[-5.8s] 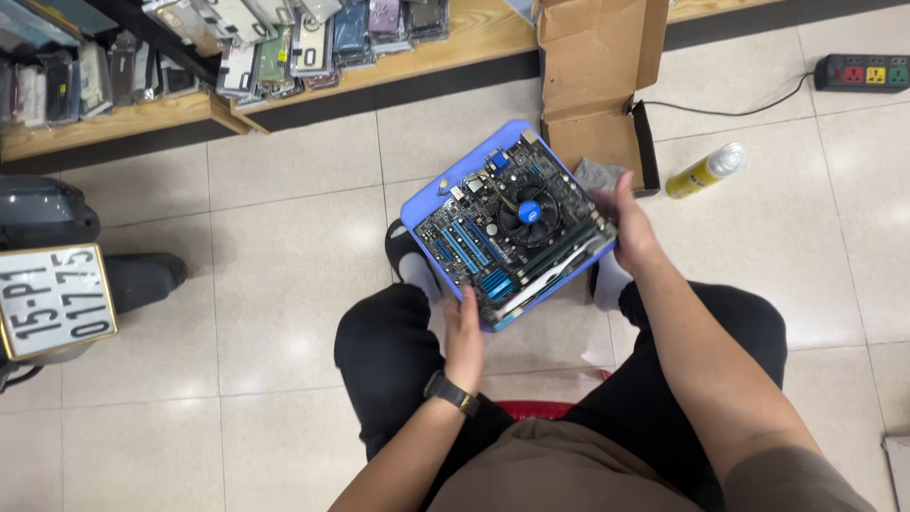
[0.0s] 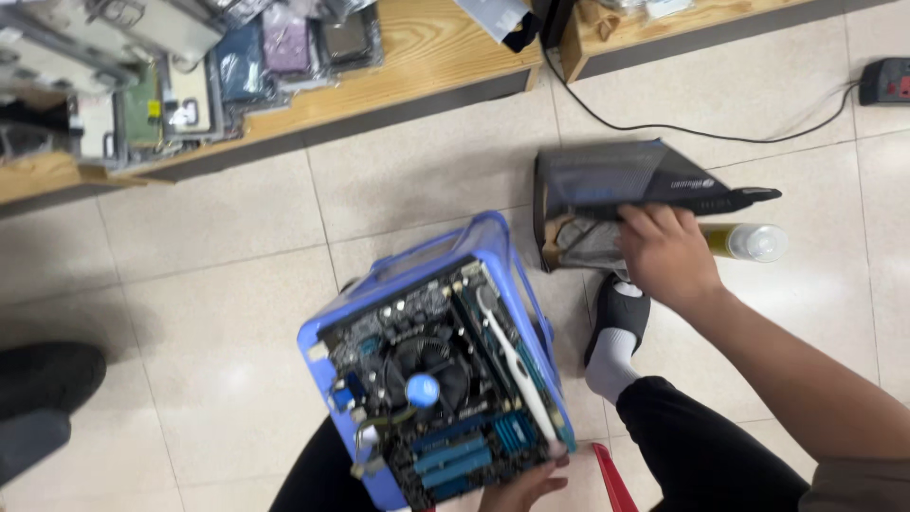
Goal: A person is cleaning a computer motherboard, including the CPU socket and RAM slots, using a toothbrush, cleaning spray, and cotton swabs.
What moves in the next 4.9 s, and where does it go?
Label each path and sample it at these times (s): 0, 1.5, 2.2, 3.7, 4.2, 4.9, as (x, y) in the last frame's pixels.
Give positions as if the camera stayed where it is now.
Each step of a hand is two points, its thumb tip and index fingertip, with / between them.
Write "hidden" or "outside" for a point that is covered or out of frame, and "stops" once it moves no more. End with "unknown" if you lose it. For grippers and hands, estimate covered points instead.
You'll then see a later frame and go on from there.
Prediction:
blue plastic stool: (434, 356) (447, 432) (447, 432) (490, 419) stops
computer motherboard: (441, 387) (441, 387) (441, 387) (441, 387) (496, 408) (495, 413)
white toothbrush: (518, 373) (546, 291) (522, 342) (635, 327) (644, 327) (619, 325)
cardboard motherboard box: (626, 199) (625, 272) stops
left hand: (559, 474)/(558, 451) outside outside/(581, 501) (418, 482)/(390, 412) (463, 509)/(393, 444) (478, 509)/(414, 451)
right hand: (626, 255)/(627, 241) (584, 425)/(585, 411) (570, 492)/(570, 472) (603, 487)/(593, 477) (614, 472)/(595, 444) (598, 469)/(595, 465)

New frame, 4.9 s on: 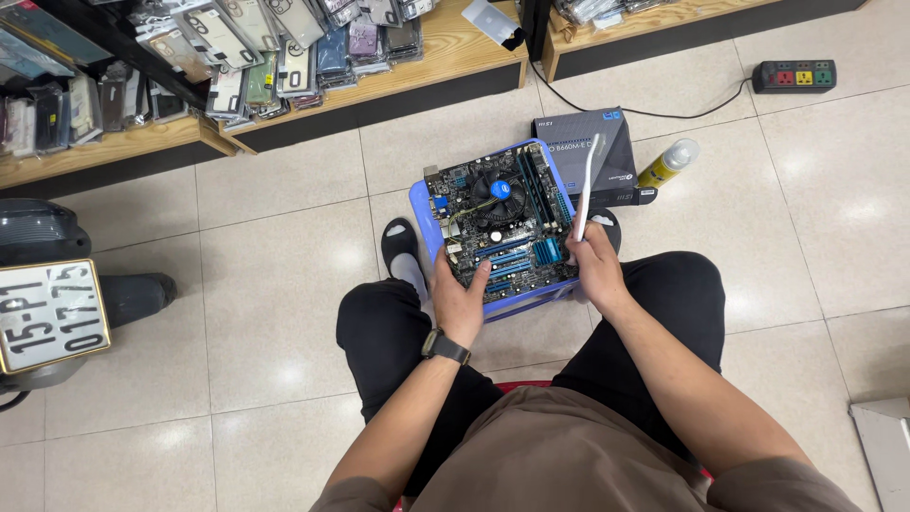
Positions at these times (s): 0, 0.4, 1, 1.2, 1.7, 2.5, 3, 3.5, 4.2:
black CPU cooler fan: (498, 195) (498, 195) (499, 207) (500, 204) (456, 137) (390, 209) (422, 222) (437, 222) (445, 223)
white toothbrush: (586, 192) (595, 180) (583, 182) (598, 172) (599, 190) (497, 220) (516, 174) (511, 171) (522, 161)
left hand: (490, 268)/(444, 255) (472, 280)/(437, 262) (505, 245)/(504, 175) (504, 244)/(505, 179) (476, 170)/(435, 129) (416, 219)/(367, 201) (459, 244)/(412, 209) (471, 244)/(433, 205) (476, 246)/(440, 205)
right hand: (572, 249)/(571, 256) (593, 240)/(581, 240) (579, 214)/(570, 233) (583, 213)/(572, 215) (572, 221)/(578, 243) (532, 224)/(527, 210) (521, 220)/(552, 172) (518, 222)/(549, 177) (518, 199)/(553, 174)

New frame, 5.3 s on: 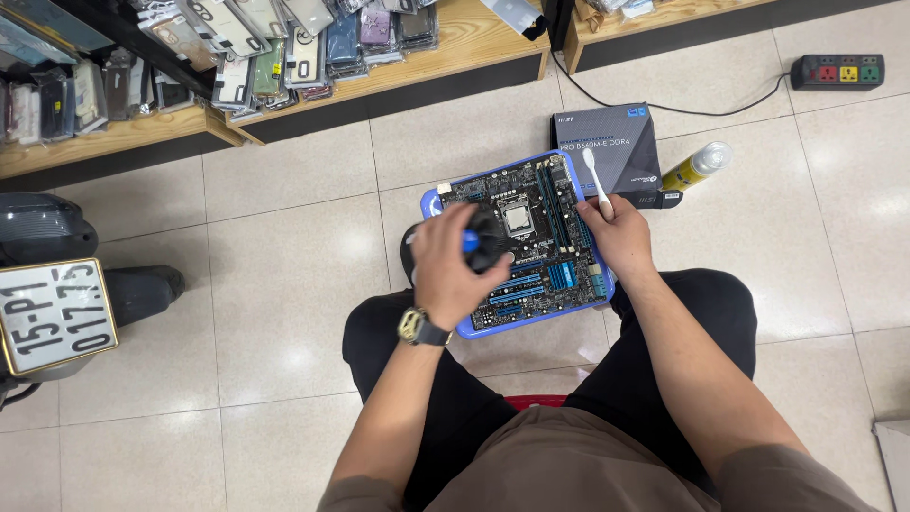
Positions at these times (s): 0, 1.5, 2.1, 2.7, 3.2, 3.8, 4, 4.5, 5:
blue plastic stool: (518, 245) (505, 223) (508, 215) (505, 221) (503, 223) (507, 221) (504, 220) (505, 220) (508, 227)
black CPU cooler fan: (481, 239) (510, 211) stops
white toothbrush: (597, 183) (598, 183) (622, 209) (623, 207) (644, 177) (657, 43) (607, 177) (661, 80) (786, 137)
cardboard motherboard box: (609, 154) (609, 154) (609, 154) (607, 146) (612, 136) (590, 99) (602, 112) stops
grey cloth: hidden hidden hidden hidden hidden (601, 158) (601, 158) (615, 107) (679, 166)
left hand: (510, 267)/(478, 214) (449, 203)/(422, 209) (450, 215)/(427, 211) (440, 235)/(422, 227) (437, 236)/(420, 229) (437, 237)/(421, 229) (437, 239)/(419, 231) (434, 228)/(423, 224) (518, 253)/(499, 213)
right hand: (582, 210)/(589, 213) (582, 207)/(581, 209) (614, 202)/(598, 209) (617, 198)/(606, 196) (625, 173)/(616, 173) (634, 60)/(635, 64) (609, 186)/(626, 177) (645, 103)/(647, 116) (715, 141)/(700, 146)

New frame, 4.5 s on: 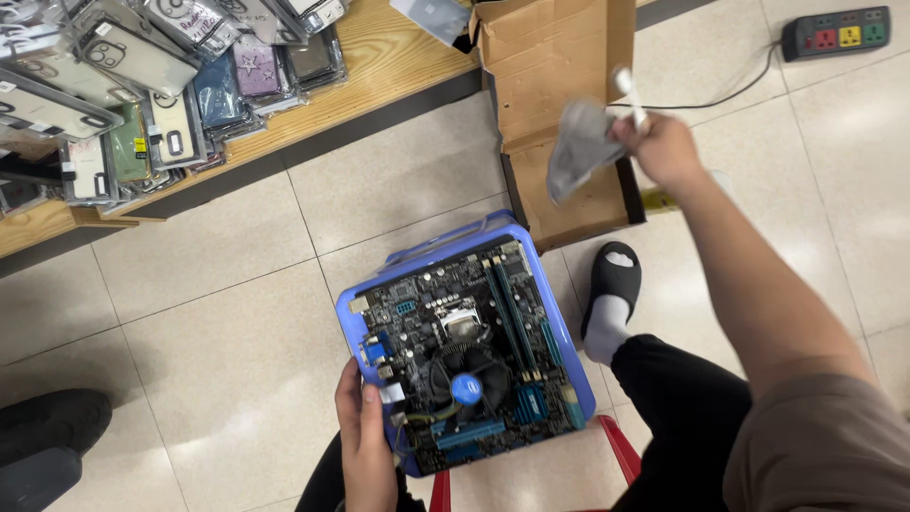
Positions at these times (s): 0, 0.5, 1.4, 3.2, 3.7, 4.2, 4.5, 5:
white toothbrush: (633, 102) (856, 295) (576, 447) (839, 461) (831, 432) (823, 399) (817, 377) (713, 358)
grey cloth: (580, 146) (698, 344) outside (818, 508) (776, 486) (738, 467) (824, 477) (632, 486)
red plastic chair: (616, 448) (616, 448) (616, 448) (616, 448) (572, 489) outside stops
left hand: (370, 396)/(360, 366) outside/(444, 480) outside/(562, 473) outside unknown
right hand: (617, 134)/(621, 149) (746, 296)/(720, 289) (543, 483)/(533, 454) (831, 498)/(838, 478) unknown

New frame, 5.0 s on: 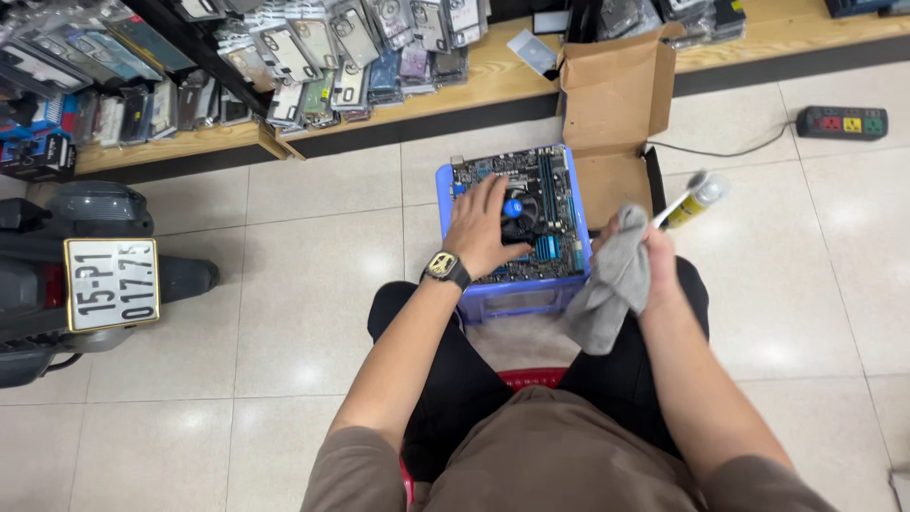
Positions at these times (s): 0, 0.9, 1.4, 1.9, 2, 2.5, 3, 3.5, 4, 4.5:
black CPU cooler fan: (515, 213) (569, 188) (688, 164) (624, 225) (616, 224) (603, 216) (591, 197) stops
white toothbrush: (674, 203) (726, 172) (758, 153) (650, 210) (637, 208) (619, 198) (630, 124) (535, 143) (624, 101) (581, 135)
grey cloth: (611, 284) (672, 267) (713, 244) (643, 268) (638, 263) (626, 250) (630, 190) (623, 191) (617, 192) (610, 206)
left hand: (533, 256)/(510, 185) (595, 229)/(555, 156) (582, 219)/(557, 159) (484, 246)/(467, 226) (487, 246)/(470, 226) (487, 244)/(472, 227) (488, 230)/(467, 215) (504, 182)/(487, 168) (505, 174)/(504, 179) (552, 197)/(539, 186)
right hand: (638, 243)/(618, 237) (709, 189)/(651, 199) (703, 185)/(713, 197) (631, 228)/(639, 242) (622, 227)/(633, 242) (606, 218)/(613, 228) (595, 153)/(604, 146) (537, 163)/(555, 157) (599, 134)/(599, 138) (575, 169)/(578, 166)

